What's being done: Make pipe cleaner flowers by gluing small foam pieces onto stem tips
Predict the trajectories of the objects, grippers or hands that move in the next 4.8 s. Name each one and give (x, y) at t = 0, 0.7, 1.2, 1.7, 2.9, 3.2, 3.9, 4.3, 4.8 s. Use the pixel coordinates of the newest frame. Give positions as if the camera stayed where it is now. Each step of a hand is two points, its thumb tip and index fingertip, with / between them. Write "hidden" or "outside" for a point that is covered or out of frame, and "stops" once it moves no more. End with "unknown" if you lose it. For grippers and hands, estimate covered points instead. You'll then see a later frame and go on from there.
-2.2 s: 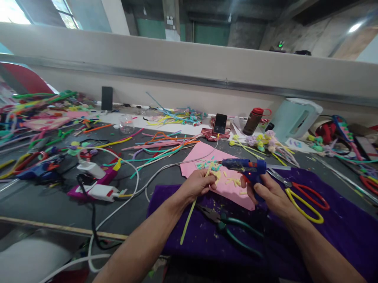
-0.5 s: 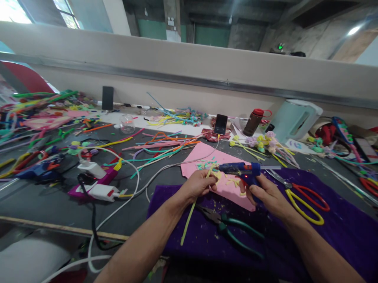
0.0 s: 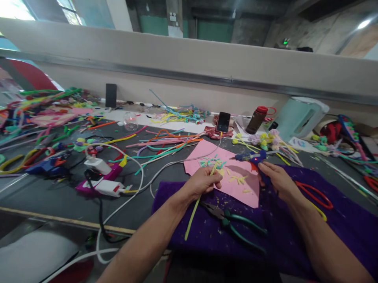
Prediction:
yellow-green pipe cleaner stem: (197, 204) (199, 202) (204, 205) (204, 208) (199, 209) stops
left hand: (223, 177)/(219, 180) (226, 177)/(221, 180) (229, 179)/(227, 186) (232, 180)/(229, 188) (230, 189)/(231, 197) (230, 189)/(231, 197) (230, 191)/(231, 199) stops
right hand: (258, 164)/(258, 170) (255, 162)/(255, 167) (238, 180)/(234, 177) (241, 179)/(239, 182) (242, 183)/(240, 185) (241, 183)/(239, 185) (240, 185)/(238, 187) (242, 183)/(237, 183) (241, 188)/(235, 184)

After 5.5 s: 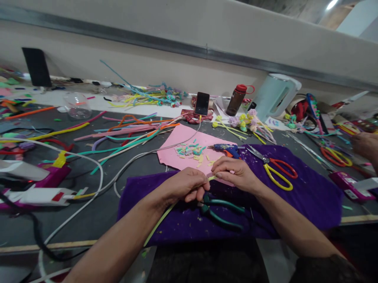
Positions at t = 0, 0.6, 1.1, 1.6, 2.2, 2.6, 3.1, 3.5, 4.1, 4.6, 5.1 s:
blue hot glue gun: (229, 149) (229, 149) (229, 149) (229, 149) (230, 150) (231, 149) (245, 127) (241, 139) (234, 142) stops
yellow-green pipe cleaner stem: (172, 207) (175, 202) (190, 198) (204, 203) (191, 198) (190, 197) (190, 196) (190, 195) stops
left hand: (208, 182)/(209, 192) (202, 167)/(205, 175) (208, 163)/(211, 169) (213, 169)/(211, 176) (202, 161)/(205, 164) (203, 161)/(205, 165) (202, 161)/(205, 165) (197, 157)/(200, 161) (195, 156)/(195, 164) stops
right hand: (219, 176)/(214, 177) (219, 168)/(213, 167) (209, 183)/(201, 184) (207, 176)/(206, 185) (234, 156)/(241, 159) (236, 153)/(238, 157) (250, 140)/(247, 141) (246, 160)/(241, 149) (240, 160)/(240, 157) (236, 160)/(237, 163) (236, 160)/(239, 163)

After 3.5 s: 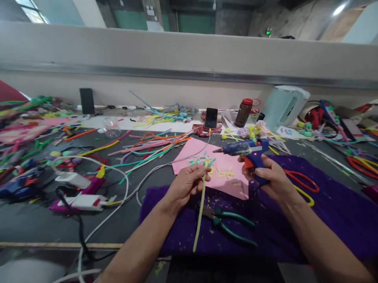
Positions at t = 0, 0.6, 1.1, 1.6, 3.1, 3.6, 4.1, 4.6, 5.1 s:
blue hot glue gun: (248, 151) (241, 154) (239, 155) (239, 155) (238, 156) (238, 156) (237, 157) (244, 151) (240, 155)
right hand: (254, 171)/(249, 160) (248, 171)/(248, 168) (245, 171)/(246, 174) (244, 171)/(247, 174) (243, 172)/(243, 171) (243, 172)/(246, 174) (243, 172)/(243, 172) (251, 163)/(250, 161) (246, 159)/(247, 154)

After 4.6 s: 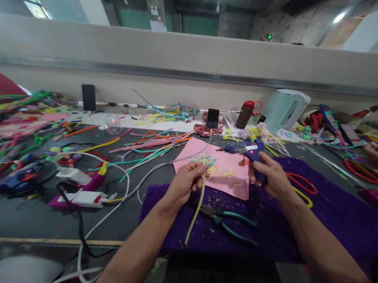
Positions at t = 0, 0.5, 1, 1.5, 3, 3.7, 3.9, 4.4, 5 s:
blue hot glue gun: (248, 151) (242, 156) (240, 159) stops
yellow-green pipe cleaner stem: (201, 201) (199, 198) (192, 189) (186, 187) (189, 191) (197, 194) (198, 195) (200, 200) (201, 201)
small yellow foam piece: hidden hidden hidden hidden (213, 154) (223, 158) (224, 160) (214, 166) (213, 169)
left hand: (207, 166)/(207, 173) (206, 164)/(206, 171) (197, 158)/(198, 163) (192, 156)/(193, 161) (199, 159)/(200, 165) (207, 165)/(206, 170) (208, 165)/(207, 171) (213, 169)/(211, 177) (214, 171)/(211, 180)
right hand: (253, 164)/(252, 162) (247, 160)/(248, 155) (248, 163)/(250, 161) (214, 165)/(210, 164) (214, 155)/(213, 154) (225, 160)/(220, 158) (224, 163)/(220, 157) (218, 170)/(216, 166) (219, 176)/(213, 174)

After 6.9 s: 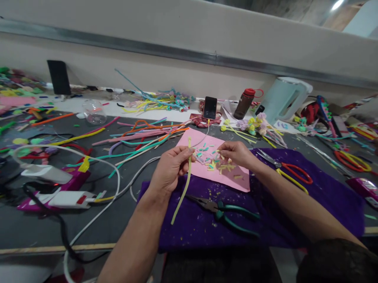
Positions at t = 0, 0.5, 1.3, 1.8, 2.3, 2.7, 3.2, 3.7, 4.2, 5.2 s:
yellow-green pipe cleaner stem: (187, 183) (190, 185) (190, 184) (190, 184) (191, 184) (197, 194) (204, 197) (206, 198) (207, 198) (202, 196)
small yellow foam piece: (217, 152) (222, 150) (214, 166) (209, 166) (211, 162) (218, 161) (215, 163) (216, 163) (217, 164) (228, 166)
left hand: (194, 150)/(193, 156) (199, 152)/(197, 159) (199, 152)/(197, 158) (199, 152)/(197, 159) (200, 153)/(198, 160) (210, 159)/(208, 167) (218, 167)/(213, 173) (219, 167)/(215, 175) (221, 169)/(216, 177) (224, 181)/(217, 185)
right hand: (220, 153)/(218, 154) (224, 153)/(222, 153) (220, 172)/(216, 173) (214, 166)/(212, 166) (216, 159)/(213, 159) (223, 162)/(219, 162) (220, 168)/(218, 169) (221, 170)/(219, 171) (222, 169)/(220, 171) (234, 164)/(233, 165)

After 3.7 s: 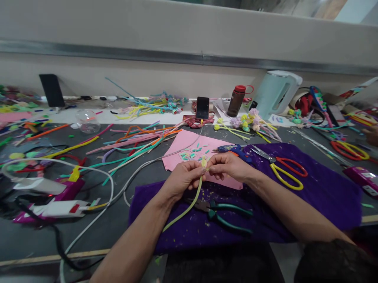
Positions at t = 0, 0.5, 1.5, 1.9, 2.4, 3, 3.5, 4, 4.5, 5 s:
yellow-green pipe cleaner stem: (195, 200) (196, 200) (191, 198) (191, 198) (191, 198) (186, 197) (186, 196) (186, 196) (199, 203) (195, 202)
small yellow foam piece: (205, 164) (206, 164) (217, 166) (214, 170) (214, 171) hidden hidden hidden hidden hidden
left hand: (207, 168)/(204, 176) (209, 170)/(205, 178) (213, 182)/(207, 185) (213, 182)/(207, 185) (213, 182)/(208, 186) (208, 175)/(204, 183) (208, 174)/(208, 181) (209, 173)/(207, 181) (200, 166)/(200, 170) (201, 165)/(198, 170)
right hand: (209, 170)/(209, 171) (210, 170)/(209, 172) (221, 163)/(221, 164) (219, 169)/(220, 171) (218, 171)/(218, 173) (225, 154)/(216, 154) (219, 174)/(208, 163) (217, 174)/(207, 165) (210, 177)/(207, 182) (202, 194)/(205, 204)

